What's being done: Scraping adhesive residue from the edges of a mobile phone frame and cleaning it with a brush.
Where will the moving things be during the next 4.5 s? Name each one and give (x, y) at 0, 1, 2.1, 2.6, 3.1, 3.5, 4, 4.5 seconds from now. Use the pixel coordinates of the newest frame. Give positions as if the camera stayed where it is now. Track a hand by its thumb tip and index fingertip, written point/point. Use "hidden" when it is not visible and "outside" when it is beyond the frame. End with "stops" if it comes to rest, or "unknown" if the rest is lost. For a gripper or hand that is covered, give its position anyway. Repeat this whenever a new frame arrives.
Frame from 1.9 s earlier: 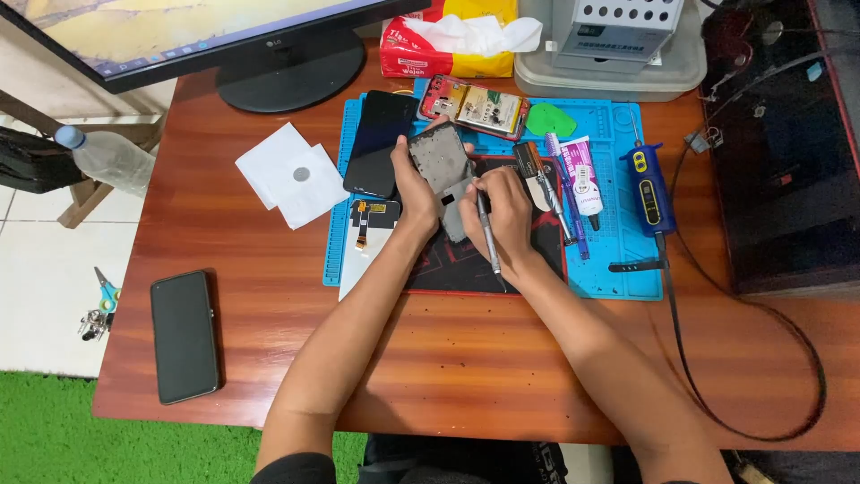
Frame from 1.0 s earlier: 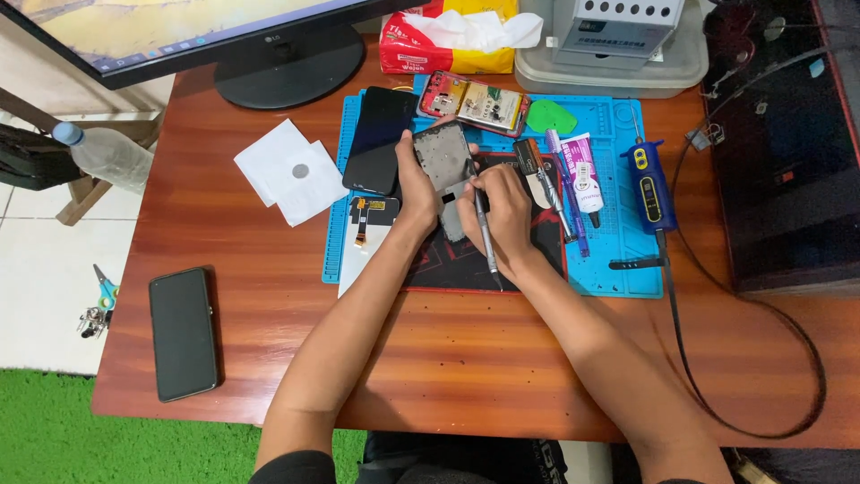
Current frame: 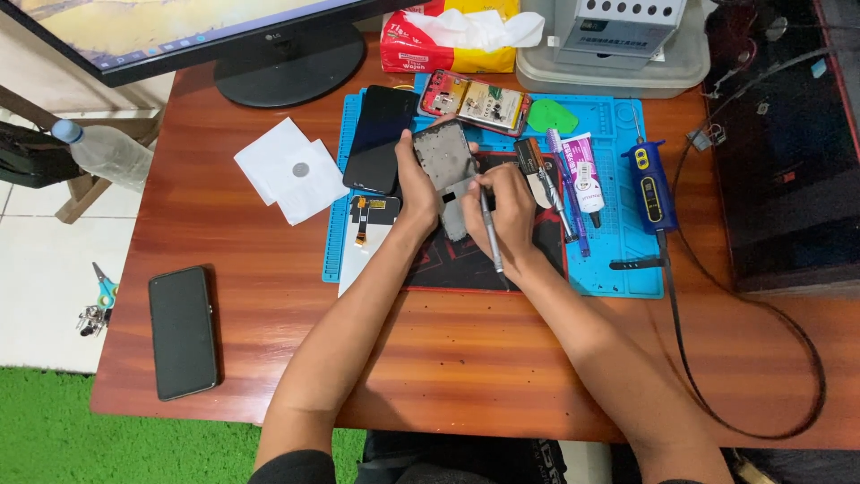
silver precision scraper knife: (489, 227) (494, 231) (505, 213) (500, 209) (504, 205) (506, 211) stops
left hand: (404, 126)/(461, 125) (397, 120)/(422, 106) (409, 125)/(414, 111) (405, 120)/(409, 108) (399, 124)/(402, 111) (358, 166)/(365, 152) (349, 182)/(357, 166) (385, 154)/(388, 140)
right hand: (477, 183)/(478, 188) (473, 180)/(472, 183) (477, 172)/(478, 164) (469, 171)/(472, 168) (471, 168)/(474, 162) (479, 166)/(482, 167) stops

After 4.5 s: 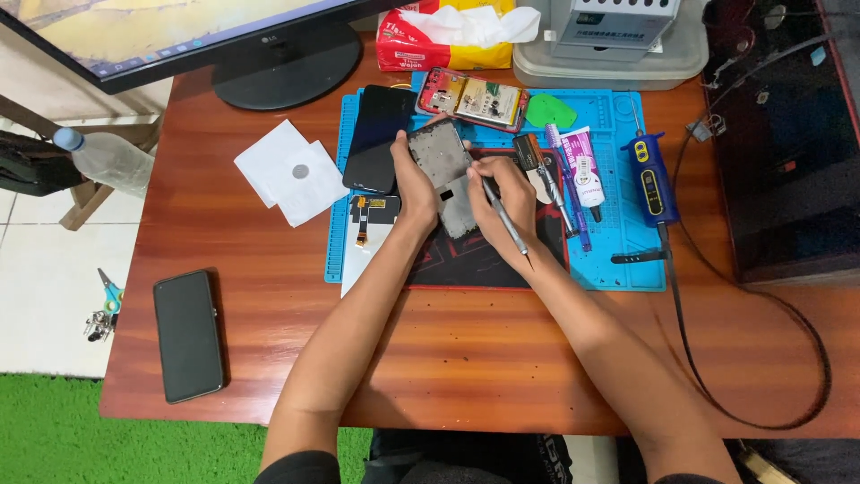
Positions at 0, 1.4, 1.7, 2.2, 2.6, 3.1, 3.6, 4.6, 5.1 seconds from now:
grey metal phone frame: (447, 176) (470, 178) (474, 176) (472, 182) (474, 184) (472, 182) stops
silver precision scraper knife: (501, 212) (505, 209) (508, 214) (516, 205) (510, 208) (522, 206) (507, 206) (493, 215) (493, 211)
left hand: (382, 156)/(384, 141) (441, 120)/(482, 115) (445, 119)/(488, 118) (441, 119)/(484, 122) (449, 129)/(484, 122) (446, 123)/(481, 116) (442, 122)/(468, 114) (434, 118)/(483, 126) (438, 120)/(485, 126)
right hand: (471, 168)/(474, 170) (497, 161)/(493, 168) (501, 158)/(497, 168) (495, 153)/(503, 158) (502, 153)/(499, 164) (518, 155)/(514, 165) (495, 160)/(493, 166) (489, 164)/(493, 169) (488, 165)/(494, 168)

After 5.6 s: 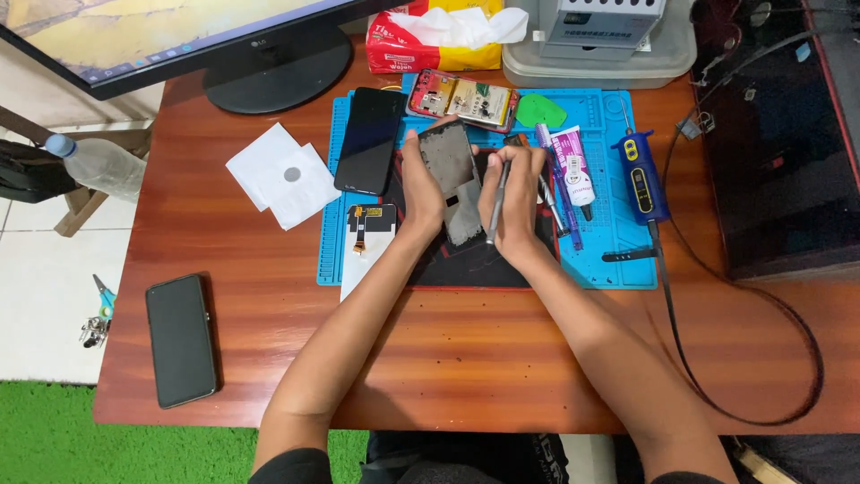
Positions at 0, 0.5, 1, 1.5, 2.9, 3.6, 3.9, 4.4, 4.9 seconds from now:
grey metal phone frame: (454, 181) (456, 181) (456, 181) (455, 182) (457, 186) (453, 179) (456, 178) (439, 172) (431, 168)
silver precision scraper knife: (500, 198) (485, 205) (481, 209) (484, 209) (493, 201) (482, 211) (481, 213) (483, 213) (490, 203)
left hand: (429, 120)/(475, 127) (430, 117)/(472, 122) (425, 119)/(462, 120) (430, 121)/(452, 120) (432, 126)/(437, 127) (417, 125)/(457, 115) (422, 126)/(461, 113) (398, 113)/(437, 106) (385, 116)/(439, 112)
right hand: (495, 159)/(498, 164) (478, 163)/(484, 168) (482, 163)/(483, 164) (484, 163)/(487, 164) (482, 162)/(483, 173) (475, 168)/(478, 169) (478, 163)/(483, 166) (474, 166)/(480, 173) (458, 172)/(470, 175)

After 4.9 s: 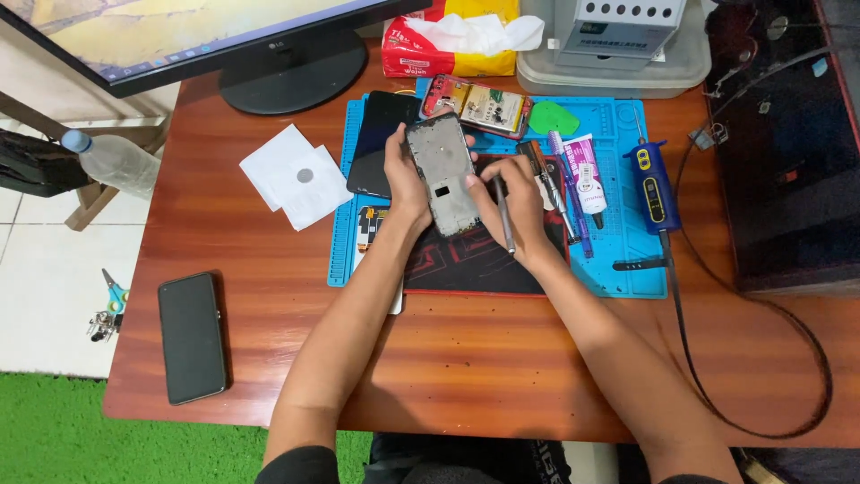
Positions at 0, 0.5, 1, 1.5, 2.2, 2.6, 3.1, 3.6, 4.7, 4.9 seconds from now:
silver precision scraper knife: (503, 210) (534, 210) (535, 203) (519, 206) (501, 220) (494, 223) (496, 228) (489, 229) (495, 228) (500, 223)
left hand: (401, 121)/(455, 119) (400, 114)/(453, 118) (399, 113)/(456, 116) (397, 108)/(454, 109) (396, 113)/(440, 97) (391, 115)/(436, 100) (390, 123)/(434, 108) (387, 108)/(445, 109) stops
right hand: (472, 179)/(483, 181) (500, 168)/(497, 161) (494, 176)/(492, 175) (486, 178)/(486, 173) (477, 188)/(477, 188) (474, 194)/(477, 192) (473, 196)/(479, 195) (468, 193)/(474, 194) (476, 196)/(482, 190) (476, 195)/(487, 190)

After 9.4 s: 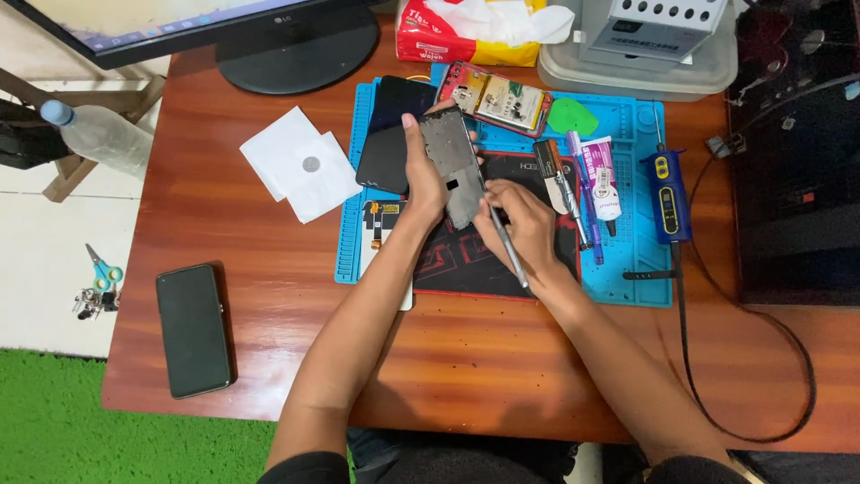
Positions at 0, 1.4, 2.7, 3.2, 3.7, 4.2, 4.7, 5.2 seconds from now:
silver precision scraper knife: (507, 245) (516, 225) (518, 268) (516, 276) (521, 275) (523, 269) (524, 272) (529, 278)
left hand: (403, 116)/(451, 98) (435, 115)/(467, 101) (415, 118)/(464, 106) (414, 114)/(467, 103) (406, 117)/(459, 100) (411, 120)/(465, 108) stops
right hand: (482, 199)/(491, 206) (490, 182)/(494, 178) (489, 224)/(495, 227) (488, 231)/(494, 231) (490, 227)/(496, 228) (493, 218)/(495, 218) (492, 223)/(498, 227) (497, 232)/(504, 237)

